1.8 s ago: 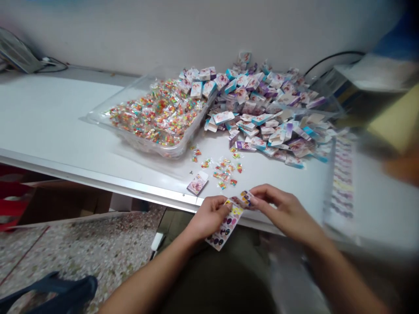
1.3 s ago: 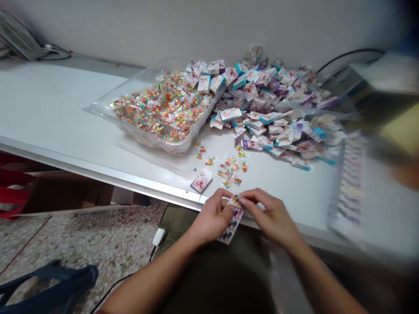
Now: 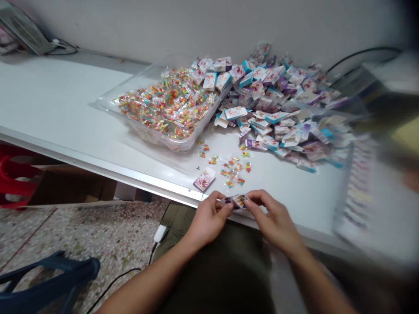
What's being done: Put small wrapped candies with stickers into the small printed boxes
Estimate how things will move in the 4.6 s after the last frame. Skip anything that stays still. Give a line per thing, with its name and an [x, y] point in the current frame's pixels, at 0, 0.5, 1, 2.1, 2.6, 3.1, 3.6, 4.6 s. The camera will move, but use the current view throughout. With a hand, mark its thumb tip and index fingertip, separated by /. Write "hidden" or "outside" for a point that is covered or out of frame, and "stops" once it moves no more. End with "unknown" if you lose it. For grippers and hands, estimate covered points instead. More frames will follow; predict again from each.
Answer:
small printed box with purple sides: [205, 180] [205, 180] [205, 180] [218, 186] [223, 191] [222, 184] [224, 184] [222, 189]
colorful sticker sheet: [235, 202] [235, 208] [232, 204] [230, 178] [230, 186] hidden hidden hidden
small clear candy packet: [245, 154] [245, 154] [245, 154] [245, 154] [245, 154] [245, 153] [227, 180] hidden
left hand: [235, 204]/[230, 205] [239, 204]/[242, 208] [236, 205]/[235, 199] [216, 195]/[220, 177] [223, 199]/[230, 185] [220, 195]/[223, 178] [223, 193]/[225, 177] [221, 194]/[222, 179]
right hand: [247, 201]/[243, 202] [240, 210]/[236, 203] [237, 204]/[237, 203] [241, 177]/[240, 180] [231, 189]/[234, 186] [248, 153]/[250, 155] [231, 179]/[235, 180] [231, 187]/[224, 186]

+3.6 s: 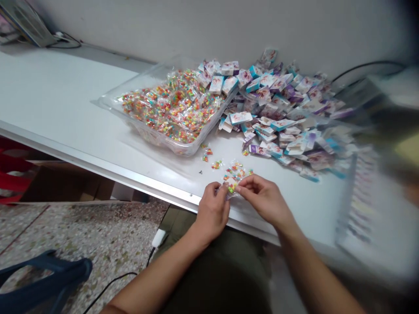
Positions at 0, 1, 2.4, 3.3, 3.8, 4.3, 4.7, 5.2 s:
small printed box with purple sides: [228, 190] [226, 197] [218, 197] [214, 194] [215, 195] [262, 91] hidden hidden
small printed box with purple sides: hidden hidden hidden hidden hidden hidden [233, 170] [206, 179]
left hand: [226, 200]/[230, 184] [225, 201]/[227, 186] [217, 193]/[218, 190] [219, 196]/[219, 187] [217, 192]/[217, 189] [215, 187]/[212, 185] [220, 194]/[218, 177] [215, 185]/[204, 174]
right hand: [237, 187]/[240, 187] [236, 194]/[229, 193] [225, 196]/[218, 192] [223, 195]/[219, 196] [225, 208]/[217, 193] [259, 143]/[252, 135] [244, 162]/[239, 165] [362, 181]/[363, 175]

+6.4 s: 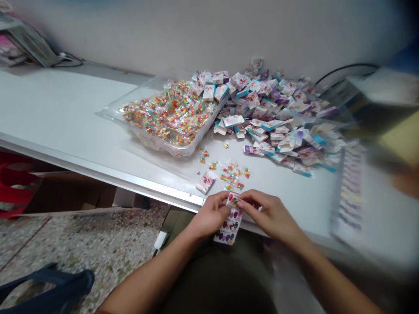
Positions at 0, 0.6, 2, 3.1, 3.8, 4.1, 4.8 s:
small printed box with purple sides: [206, 183] [206, 183] [206, 183] [218, 186] [208, 181] [213, 183] [215, 188]
colorful sticker sheet: [229, 221] [231, 214] [230, 200] [226, 183] hidden hidden hidden
small clear candy packet: [227, 145] [227, 145] [227, 145] [227, 145] [222, 150] [217, 177] [217, 182]
left hand: [240, 209]/[241, 203] [233, 211]/[233, 209] [224, 195]/[221, 194] [218, 195]/[224, 184] [210, 190]/[213, 177] [214, 190]/[217, 177] [216, 194]/[215, 180]
right hand: [240, 203]/[236, 202] [238, 204]/[238, 208] [237, 197]/[236, 200] [225, 186]/[227, 182] [224, 150]/[224, 151] [221, 177]/[222, 179] [220, 183]/[222, 182]

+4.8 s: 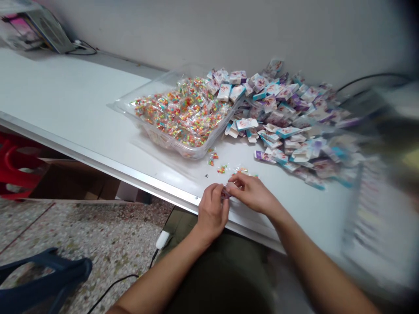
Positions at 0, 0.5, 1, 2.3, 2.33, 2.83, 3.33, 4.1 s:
small printed box with purple sides: [225, 194] [216, 199] [219, 197] [215, 195] [215, 195] [225, 197] hidden hidden
small printed box with blue sides: [247, 124] [247, 124] [247, 124] [247, 124] [247, 124] [247, 124] [252, 122] [217, 182]
left hand: [225, 200]/[226, 186] [219, 198]/[214, 194] [218, 193]/[213, 190] [217, 196]/[218, 185] [217, 197]/[218, 185] [219, 195]/[214, 178] [219, 191]/[217, 185] [219, 188]/[212, 174]
right hand: [229, 189]/[231, 188] [221, 199]/[217, 200] [222, 196]/[221, 191] [224, 206]/[215, 193] [225, 206]/[215, 192] [230, 195]/[219, 189] [249, 128]/[245, 119] [369, 190]/[372, 185]

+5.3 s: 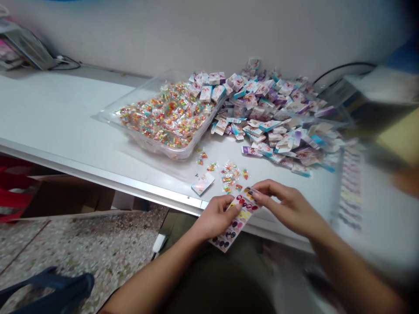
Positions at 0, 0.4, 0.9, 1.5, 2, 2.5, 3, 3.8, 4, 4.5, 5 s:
small printed box with blue sides: [202, 183] [202, 183] [202, 183] [202, 183] [202, 183] [207, 182] [222, 192] [223, 188] [223, 191] [221, 193] [220, 194]
colorful sticker sheet: [235, 219] [230, 218] [230, 216] [226, 213] [226, 206] [233, 189] [228, 188] hidden hidden hidden hidden
small clear candy packet: [245, 174] [245, 174] [245, 174] [245, 174] [245, 174] [245, 174] [245, 174] [245, 173] [227, 187] [226, 188] [225, 184]
left hand: [247, 204]/[243, 212] [238, 210]/[238, 212] [233, 218]/[233, 216] [229, 200]/[232, 206] [225, 202]/[225, 207] [209, 191]/[208, 179] [220, 201]/[225, 186] [220, 199]/[224, 187] [222, 199]/[225, 187] [223, 199]/[223, 181] [223, 199]/[221, 181]
right hand: [254, 196]/[250, 196] [238, 206]/[234, 201] [234, 209]/[231, 204] [236, 216]/[231, 217] [228, 206]/[227, 206] [239, 188]/[240, 189] [232, 191]/[232, 189] [245, 174]/[249, 175] [230, 184]/[234, 187] [231, 189]/[229, 186] [232, 187]/[228, 189]

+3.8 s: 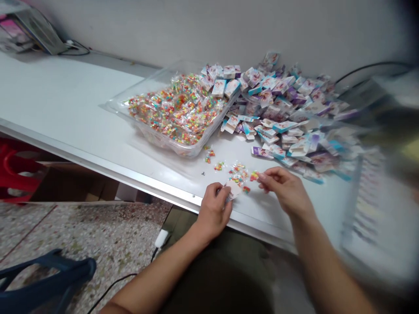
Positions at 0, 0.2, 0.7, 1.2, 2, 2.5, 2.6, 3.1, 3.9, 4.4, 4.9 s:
small printed box with blue sides: [231, 190] [231, 194] [230, 196] [228, 196] [226, 197] [227, 194] [228, 193] [226, 196] [218, 203] [220, 201] [225, 201]
small clear candy packet: [255, 176] [235, 189] [234, 190] [232, 186] [237, 188] [235, 186] [236, 184] [231, 189] hidden hidden hidden
left hand: [227, 201]/[232, 190] [229, 201]/[234, 189] [230, 201]/[232, 183] [230, 202]/[230, 183] [229, 203]/[229, 185] [229, 202]/[233, 196] [228, 202]/[232, 195] [228, 202]/[232, 192] [223, 206]/[220, 195] [221, 198]/[217, 195] [224, 196]/[222, 194]
right hand: [256, 177]/[258, 179] [239, 187]/[243, 190] [239, 192]/[237, 188] [240, 190]/[236, 191] [238, 194]/[237, 189] [236, 190]/[234, 186] [237, 189]/[234, 181] [234, 191]/[235, 191] [225, 194]/[227, 185] [224, 205]/[221, 205] [230, 199]/[226, 196]

